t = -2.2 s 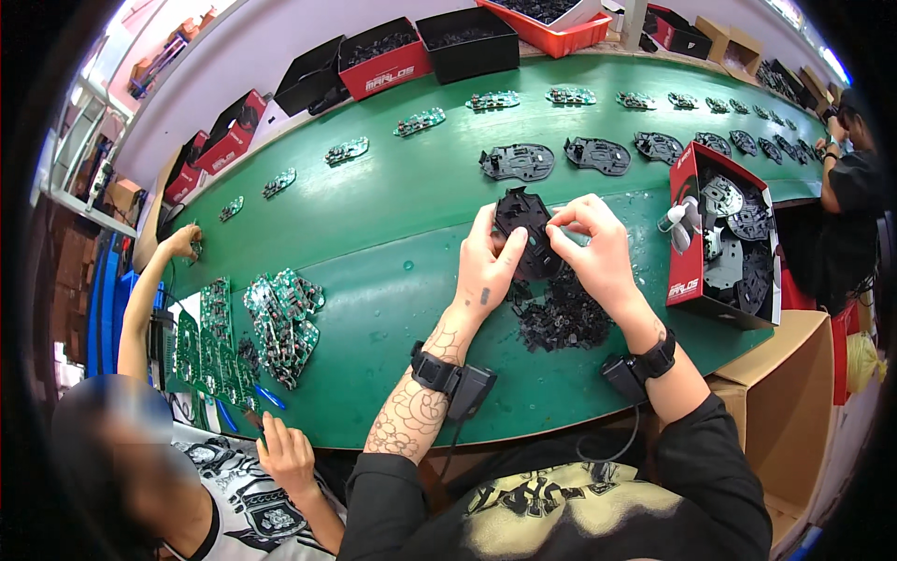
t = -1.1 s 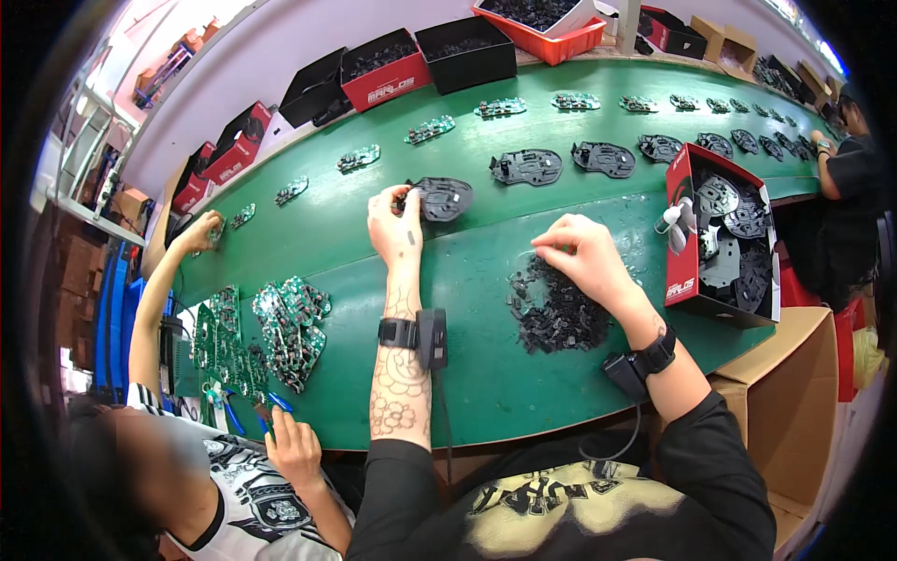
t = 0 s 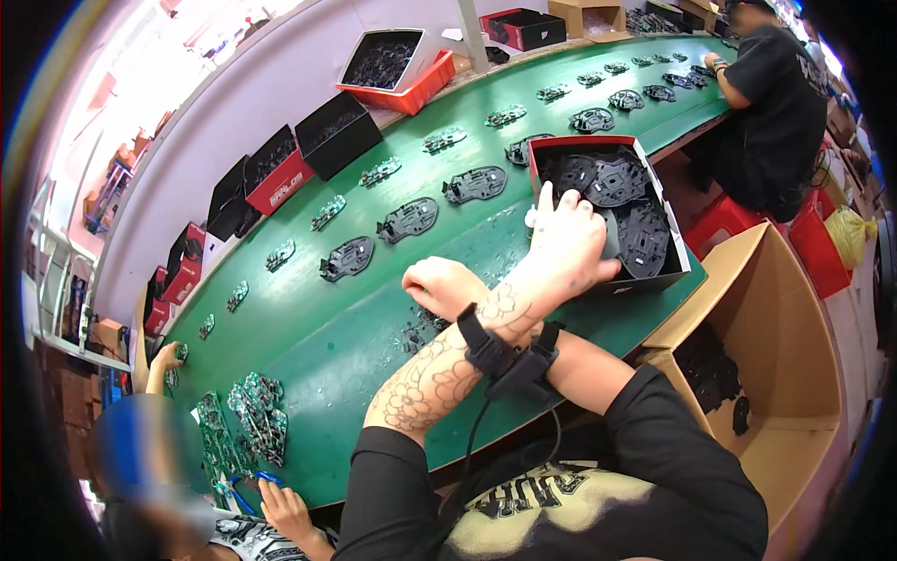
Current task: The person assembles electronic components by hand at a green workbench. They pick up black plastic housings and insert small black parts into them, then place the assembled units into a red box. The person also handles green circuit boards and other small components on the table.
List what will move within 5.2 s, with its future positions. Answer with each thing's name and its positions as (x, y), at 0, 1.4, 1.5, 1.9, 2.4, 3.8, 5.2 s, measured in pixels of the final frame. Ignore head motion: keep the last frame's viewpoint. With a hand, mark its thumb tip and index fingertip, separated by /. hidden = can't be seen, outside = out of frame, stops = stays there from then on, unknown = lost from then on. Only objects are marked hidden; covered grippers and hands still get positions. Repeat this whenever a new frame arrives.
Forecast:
black plastic mouse housing: hidden (369, 325) (366, 316) (372, 305) (381, 306) (386, 301) (320, 289)
left hand: (608, 268)/(594, 225) (345, 291)/(347, 278) (356, 292)/(355, 274) (374, 295)/(378, 284) (386, 299)/(387, 287) (402, 309)/(382, 277) (292, 277)/(287, 276)
right hand: (412, 293)/(412, 286) (408, 328)/(406, 321) (409, 314)/(407, 305) (412, 313)/(409, 306) (413, 315)/(414, 304) (409, 289)/(404, 276) (417, 310)/(417, 303)

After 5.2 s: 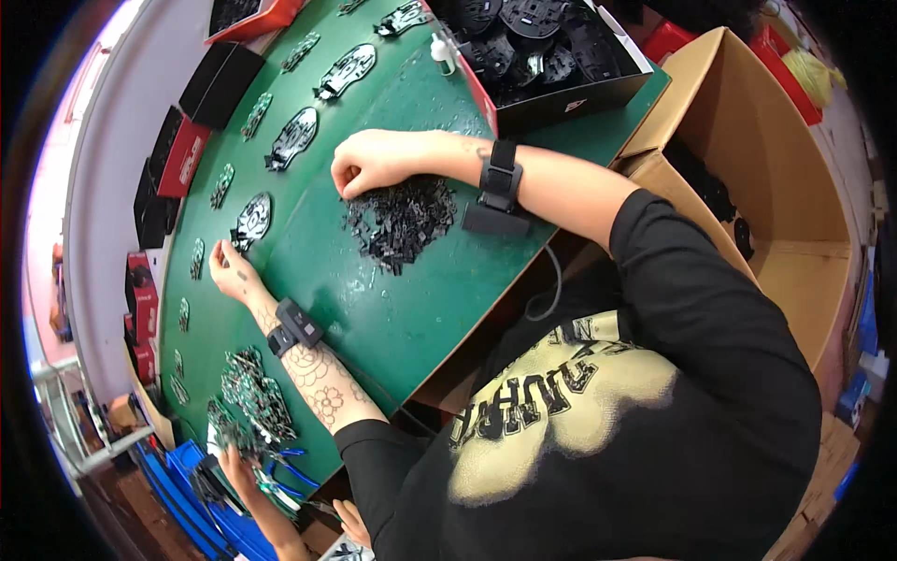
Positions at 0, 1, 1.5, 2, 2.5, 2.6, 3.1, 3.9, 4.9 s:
black plastic mouse housing: (252, 222) (254, 194) stops
black plastic mouse housing: hidden hidden hidden hidden (340, 185) (343, 182) (352, 177) (320, 194) (360, 179)
left hand: (229, 230)/(226, 232) (240, 242)/(234, 236) (430, 97)/(424, 79) (574, 12)/(557, 14) (306, 199)/(301, 191) (306, 198)/(301, 190) (311, 197)/(305, 191) (288, 214)/(282, 209) (331, 196)/(311, 187)
right hand: (358, 194)/(357, 187) (341, 169)/(340, 166) (343, 155)/(336, 146) (341, 153)/(330, 151) (342, 161)/(335, 158) (349, 181)/(339, 177) (357, 182)/(349, 179) (372, 217)/(369, 208) (337, 174)/(326, 162)

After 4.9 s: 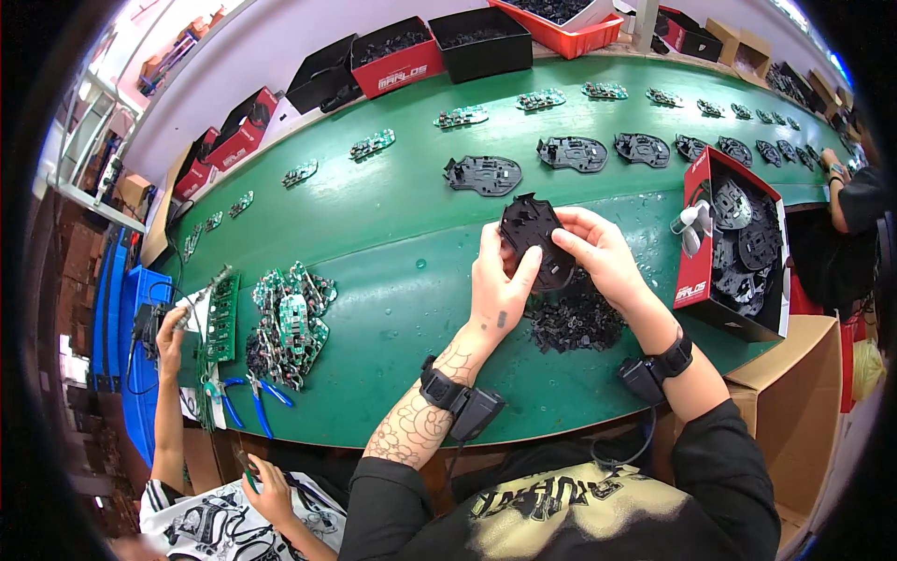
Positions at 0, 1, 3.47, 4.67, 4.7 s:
black plastic mouse housing: (535, 241) (385, 202) (462, 180) stops
black plastic mouse housing: hidden hidden hidden (596, 198) (572, 204)
left hand: (539, 249)/(522, 223) (368, 206)/(350, 203) unknown

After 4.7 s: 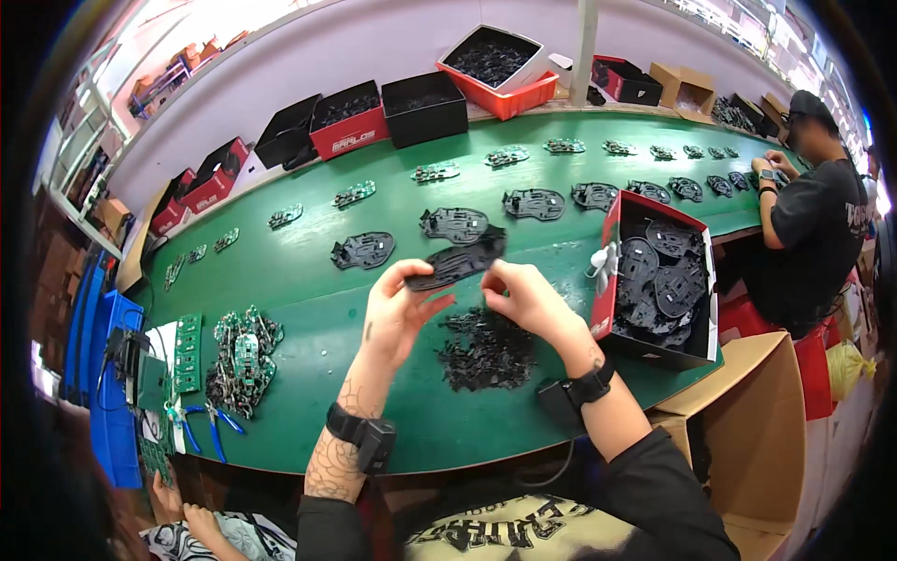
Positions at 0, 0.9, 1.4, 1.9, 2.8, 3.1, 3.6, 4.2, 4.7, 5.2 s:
black plastic mouse housing: (457, 262) (417, 283) (418, 286) (386, 282) (417, 298) (423, 302) (428, 308) (408, 299) (318, 253) (333, 249)
left hand: (429, 282)/(435, 260) (434, 309)/(426, 295) (436, 314)/(426, 296) (409, 300)/(401, 284) (446, 323)/(430, 292) (451, 331)/(439, 297) (427, 314)/(400, 273) (385, 284)/(372, 267) (301, 261)/(284, 266) (465, 333)/(458, 331)
right hand: (488, 295)/(490, 289) (460, 313)/(452, 303) (455, 311)/(453, 299) (457, 325)/(460, 317) (449, 301)/(452, 294) (449, 298)/(444, 292) (448, 305)/(442, 291) (457, 292)/(467, 254) (460, 291)/(454, 268) (460, 316)/(453, 309)

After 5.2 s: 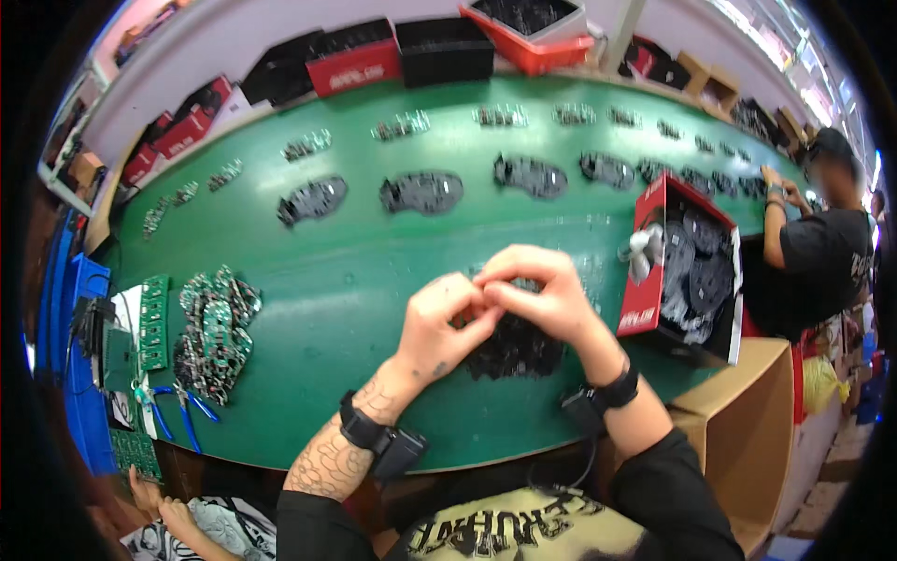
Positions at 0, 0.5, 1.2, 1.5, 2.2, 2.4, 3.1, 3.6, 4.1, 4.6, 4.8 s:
black plastic mouse housing: hidden hidden hidden hidden hidden hidden (464, 226) (453, 256) (456, 259) stops
left hand: (494, 310)/(487, 307) (478, 318)/(470, 316) (481, 323)/(468, 321) (487, 317)/(474, 321) (679, 299)/(683, 286) (712, 296)/(703, 267) (469, 236)/(459, 213) (447, 255)/(453, 232) (453, 260)/(456, 235) (456, 266)/(455, 241) (459, 267)/(457, 242)
right hand: (495, 290)/(487, 280) (491, 312)/(486, 301) (491, 315)/(492, 303) (505, 295)/(509, 287) (486, 298)/(489, 294) (490, 300)/(489, 294) (514, 281)/(508, 261) (518, 274)/(513, 268) (521, 269)/(508, 265) (497, 292)/(491, 279) (493, 294)/(491, 281)

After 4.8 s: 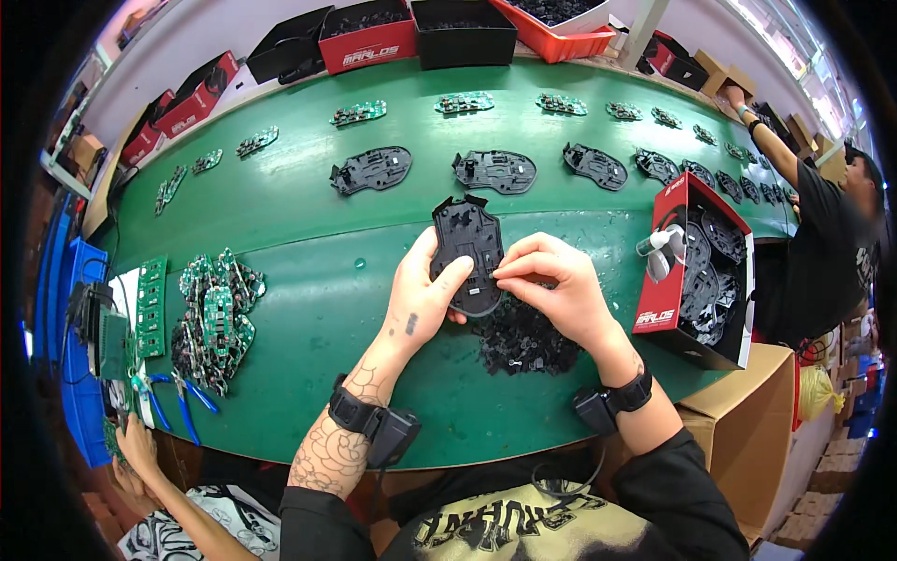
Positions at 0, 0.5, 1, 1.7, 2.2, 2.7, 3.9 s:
black plastic mouse housing: (468, 255) (467, 261) (422, 234) (450, 262) (465, 275) (477, 280) (301, 182)
left hand: (470, 258)/(467, 230) (469, 266)/(465, 241) (419, 234)/(422, 218) (460, 276)/(449, 241) (476, 287)/(464, 247) (452, 265)/(443, 232) (288, 154)/(265, 131)
right hand: (504, 287)/(503, 274) (495, 288)/(501, 276) (489, 324)/(489, 315) (496, 265)/(499, 259) (488, 269)/(487, 250) (493, 261)/(489, 239) (503, 243)/(506, 236)

